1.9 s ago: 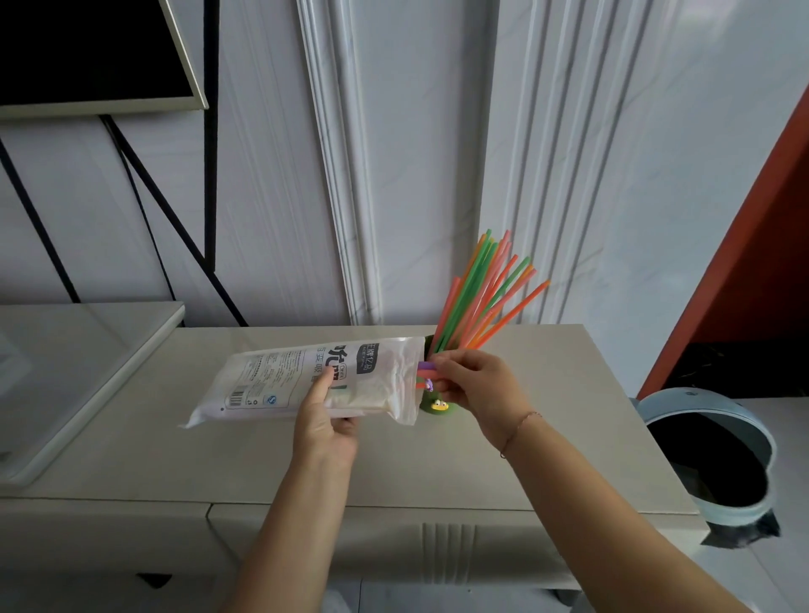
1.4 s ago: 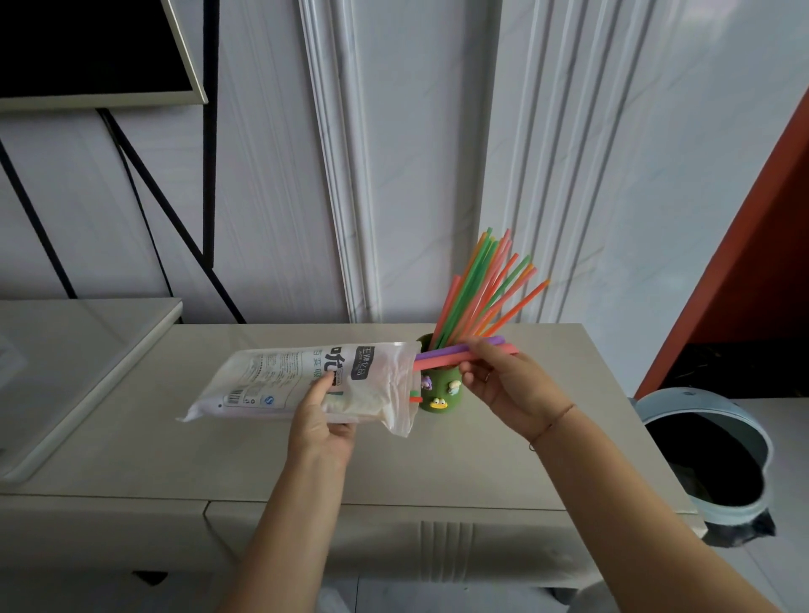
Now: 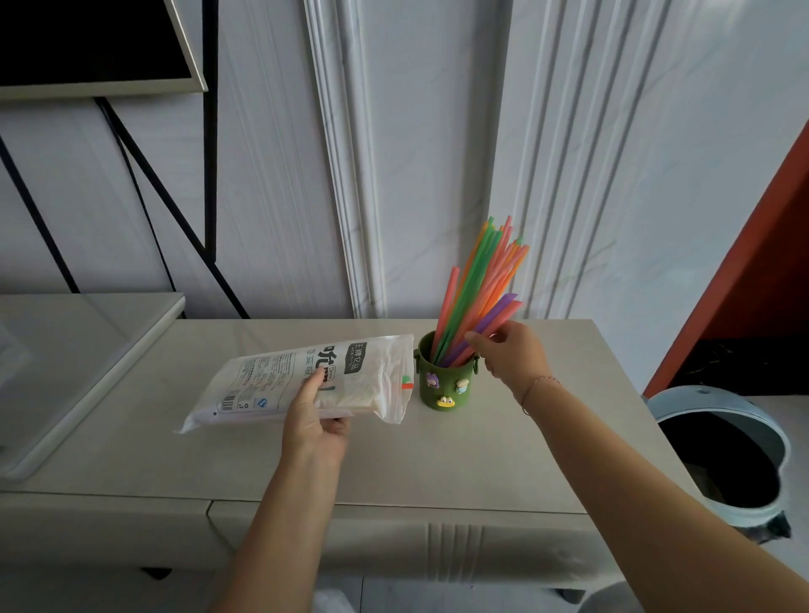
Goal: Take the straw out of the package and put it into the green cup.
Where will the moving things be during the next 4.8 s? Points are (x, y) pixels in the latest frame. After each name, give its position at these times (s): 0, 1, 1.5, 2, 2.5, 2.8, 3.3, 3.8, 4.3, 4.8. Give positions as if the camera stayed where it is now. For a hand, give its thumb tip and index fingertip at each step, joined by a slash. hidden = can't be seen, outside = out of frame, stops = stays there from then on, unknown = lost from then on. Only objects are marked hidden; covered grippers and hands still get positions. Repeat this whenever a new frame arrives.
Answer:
white plastic straw package: (303, 382) (306, 369) (299, 320) (328, 371) (304, 386) (316, 384) (316, 386) (272, 392) (292, 390) (299, 388)
bunch of yellow, orange and green straws: hidden hidden (450, 408) (449, 373) (459, 361) (465, 358) (487, 355) (552, 324) (504, 325) (501, 330)
bunch of green and orange straws: hidden hidden hidden hidden (427, 345) (438, 343) (412, 347) (386, 350) (407, 356) (416, 358)
left hand: (334, 364)/(320, 363) (351, 356)/(332, 351) (365, 332)/(329, 314) (360, 357)/(348, 352) (345, 371)/(331, 372) (354, 369)/(341, 370) (356, 370)/(342, 372) (312, 368)/(301, 375) (329, 370)/(318, 374) (337, 371)/(325, 372)
right hand: (471, 331)/(479, 342) (455, 374)/(444, 384) (443, 379)/(427, 373) (441, 361)/(439, 365) (490, 333)/(491, 347) (450, 351)/(442, 350) (454, 350)/(444, 348) (534, 313)/(527, 317) (478, 334)/(476, 345) (499, 312)/(495, 328)

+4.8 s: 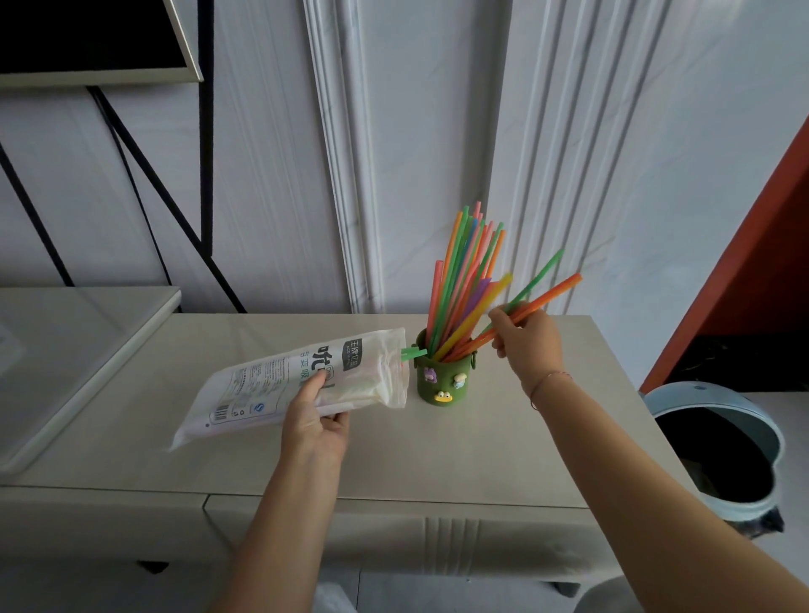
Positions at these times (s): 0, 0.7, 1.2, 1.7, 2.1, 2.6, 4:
white plastic straw package: (296, 382) (307, 375) (301, 332) (300, 343) (286, 377) (292, 379) (297, 384)
bunch of yellow, orange and green straws: (499, 325) (468, 306) stops
bunch of green and orange straws: (413, 353) (430, 358) (454, 396) (446, 395) (444, 373) (480, 360) (498, 305)
left hand: (334, 365)/(322, 366) (348, 361)/(330, 356) (360, 348)/(332, 323) (351, 351)/(326, 331) (324, 364)/(310, 359) (331, 364)/(316, 364) (335, 371)/(319, 368)
right hand: (498, 307)/(493, 323) (468, 352)/(462, 367) (443, 376)/(431, 372) (434, 379)/(431, 377) (484, 360)/(479, 363) (484, 346)/(476, 348) (471, 325)/(471, 330)

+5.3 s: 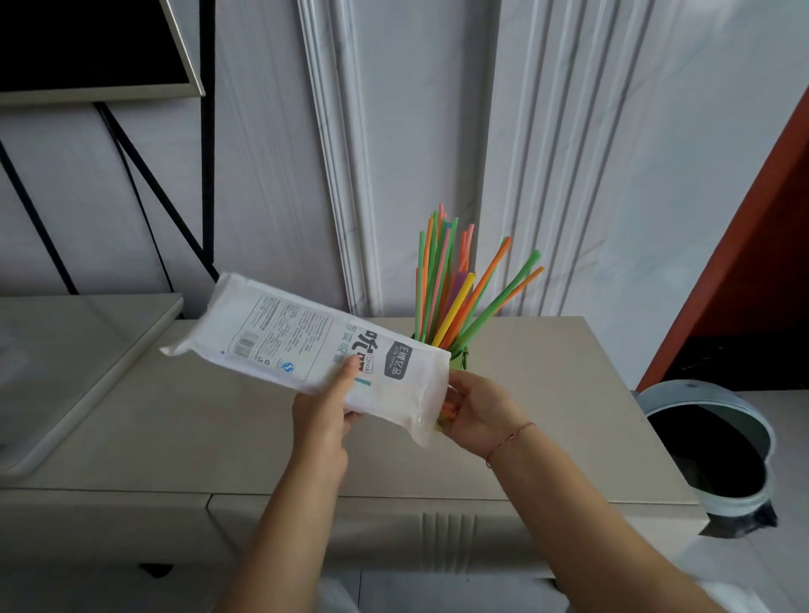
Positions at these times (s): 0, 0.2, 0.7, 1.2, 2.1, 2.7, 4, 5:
white plastic straw package: (317, 351) (309, 365) (307, 370) (319, 376) (299, 381) (296, 383) (285, 383) (293, 378)
bunch of orange and pink straws: (447, 407) (442, 398) (442, 375) (459, 368) (490, 350) (515, 333) (590, 296) (489, 308)
left hand: (355, 358)/(339, 348) (346, 364)/(332, 356) (341, 364)/(327, 357) (352, 366)/(340, 366) (333, 369)/(321, 373) (328, 371)/(320, 379) (321, 367)/(312, 374) (325, 363)/(317, 371)
right hand: (434, 382)/(429, 377) (430, 383)/(426, 383) (452, 374)/(451, 373) (461, 354)/(456, 358) (473, 342)/(466, 345) (486, 327)/(480, 335) (563, 289)/(559, 298) (460, 326)/(463, 332)

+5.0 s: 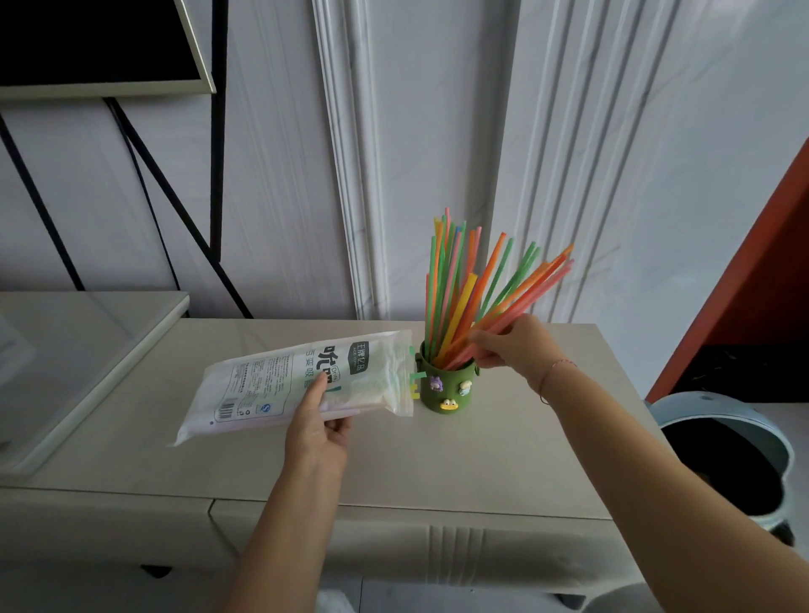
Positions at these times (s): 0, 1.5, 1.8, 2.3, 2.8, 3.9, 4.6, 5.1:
white plastic straw package: (300, 383) (309, 320) (304, 361) (307, 390) (307, 395) (277, 402) (295, 394) (301, 391)
bunch of yellow and green straws: hidden (465, 429) (471, 420) (462, 383) (489, 378) (562, 329) (515, 323) (515, 324)
bunch of green straws: hidden hidden hidden hidden hidden (417, 363) (432, 363) (440, 362)
left hand: (333, 368)/(324, 376) (381, 352)/(358, 338) (352, 362)/(330, 356) (347, 377)/(338, 382) (344, 379)/(334, 386) (321, 379)/(311, 391) (335, 376)/(324, 383) (340, 374)/(329, 382)
right hand: (472, 333)/(474, 339) (459, 391)/(449, 394) (446, 386)/(440, 383) (478, 365)/(481, 350) (476, 359)/(471, 361) (527, 319)/(525, 322) (470, 332)/(478, 336) (479, 343)/(481, 352)

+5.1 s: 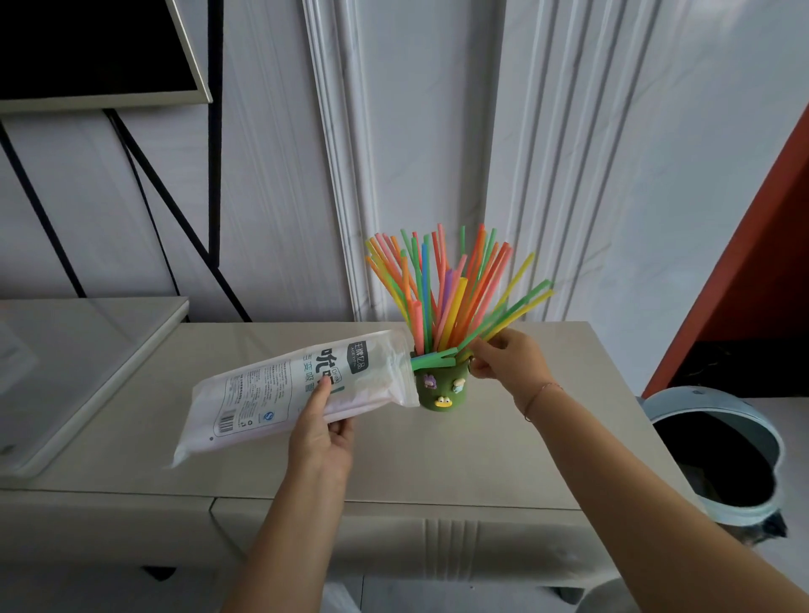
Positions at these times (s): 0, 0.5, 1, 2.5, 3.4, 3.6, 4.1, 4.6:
white plastic straw package: (298, 391) (317, 402) (288, 414) (262, 427) (273, 420) (280, 420) (289, 417) (296, 419)
bunch of green straws: (434, 360) (458, 379) (457, 382) (532, 342) (528, 314) (505, 322) (484, 323) (490, 329)
bunch of blue, yellow and pink straws: hidden hidden hidden (393, 390) (398, 387) (404, 388) (412, 390) (417, 394)
left hand: (336, 373)/(326, 381) (357, 388)/(345, 390) (330, 400)/(321, 404) (309, 406)/(298, 413) (317, 402)/(306, 408) (322, 402)/(309, 407) (328, 402)/(316, 406) (333, 405)/(321, 410)
right hand: (471, 341)/(474, 350) (442, 377)/(438, 377) (468, 371)/(464, 373) (529, 328)/(523, 334) (525, 301)/(519, 305) (494, 319)/(491, 327) (454, 346)/(461, 355) (469, 340)/(477, 352)

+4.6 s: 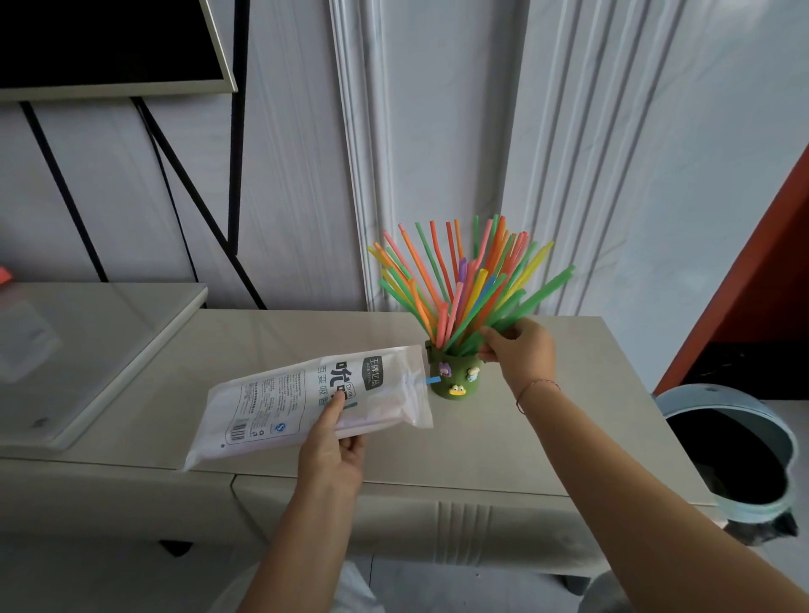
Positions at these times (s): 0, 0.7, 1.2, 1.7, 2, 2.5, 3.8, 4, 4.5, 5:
white plastic straw package: (313, 401) (314, 382) (299, 352) (307, 365) (308, 372) (316, 358) (299, 398) (317, 394) (297, 392) (323, 397)
bunch of blue, yellow and pink straws: (432, 380) (464, 419) (456, 442) (462, 429) (462, 416) (457, 422) (450, 393) (454, 405) (447, 395) (508, 386)
left hand: (350, 389)/(338, 392) (368, 386)/(341, 377) (372, 375)/(344, 359) (336, 367)/(349, 377) (373, 390)/(359, 386) (379, 389)/(364, 383) (334, 392)/(326, 400) (354, 390)/(342, 398) (336, 384)/(329, 395) (360, 392)/(353, 400)
right hand: (485, 329)/(492, 341) (450, 400)/(441, 403) (437, 418)/(430, 420) (442, 408)/(438, 409) (446, 400)/(443, 401) (440, 403)/(432, 395) (477, 380)/(466, 382) (449, 388)/(436, 390) (462, 390)/(459, 389) (456, 380)/(451, 377)

